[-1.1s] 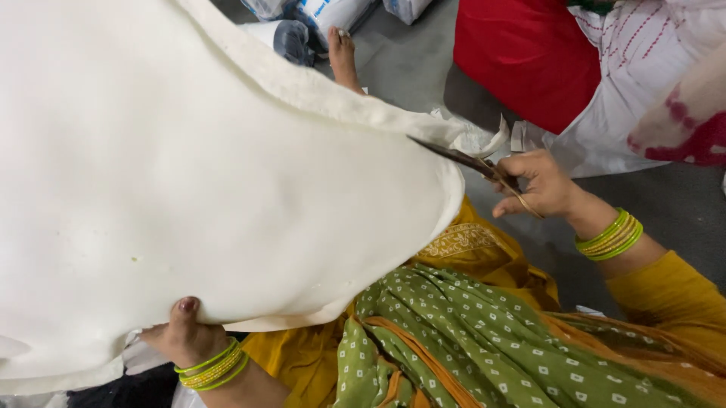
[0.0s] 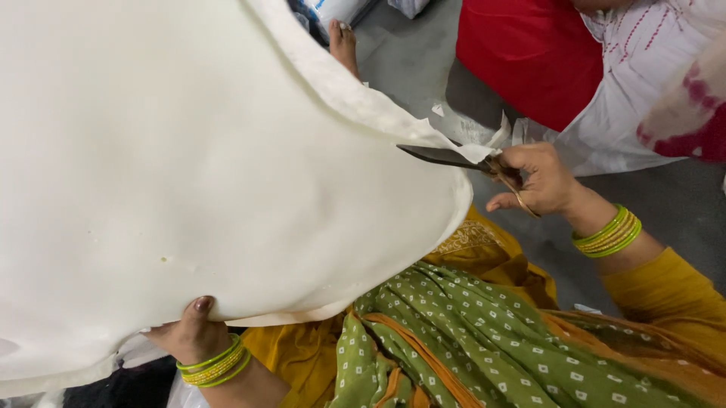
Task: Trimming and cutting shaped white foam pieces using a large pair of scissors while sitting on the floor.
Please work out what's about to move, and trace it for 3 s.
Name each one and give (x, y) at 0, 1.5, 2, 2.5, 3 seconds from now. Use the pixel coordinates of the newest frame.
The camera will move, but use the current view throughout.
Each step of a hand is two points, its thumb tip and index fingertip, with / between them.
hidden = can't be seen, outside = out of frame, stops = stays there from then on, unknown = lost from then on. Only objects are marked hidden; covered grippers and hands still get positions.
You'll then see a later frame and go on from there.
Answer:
large white foam sheet: (210, 181) (215, 176) (211, 180) (240, 141) (369, 143)
large metal scissors: (482, 165) (475, 186) (470, 187) (487, 193) (524, 249)
left hand: (199, 296)/(147, 284) (234, 295)/(183, 265) (248, 292)/(200, 260) (211, 214)/(169, 185) (349, 142)/(334, 142)
right hand: (492, 211)/(508, 177) (484, 232)/(495, 194) (473, 225)/(502, 204) (506, 255)/(496, 232) (560, 296)/(565, 283)

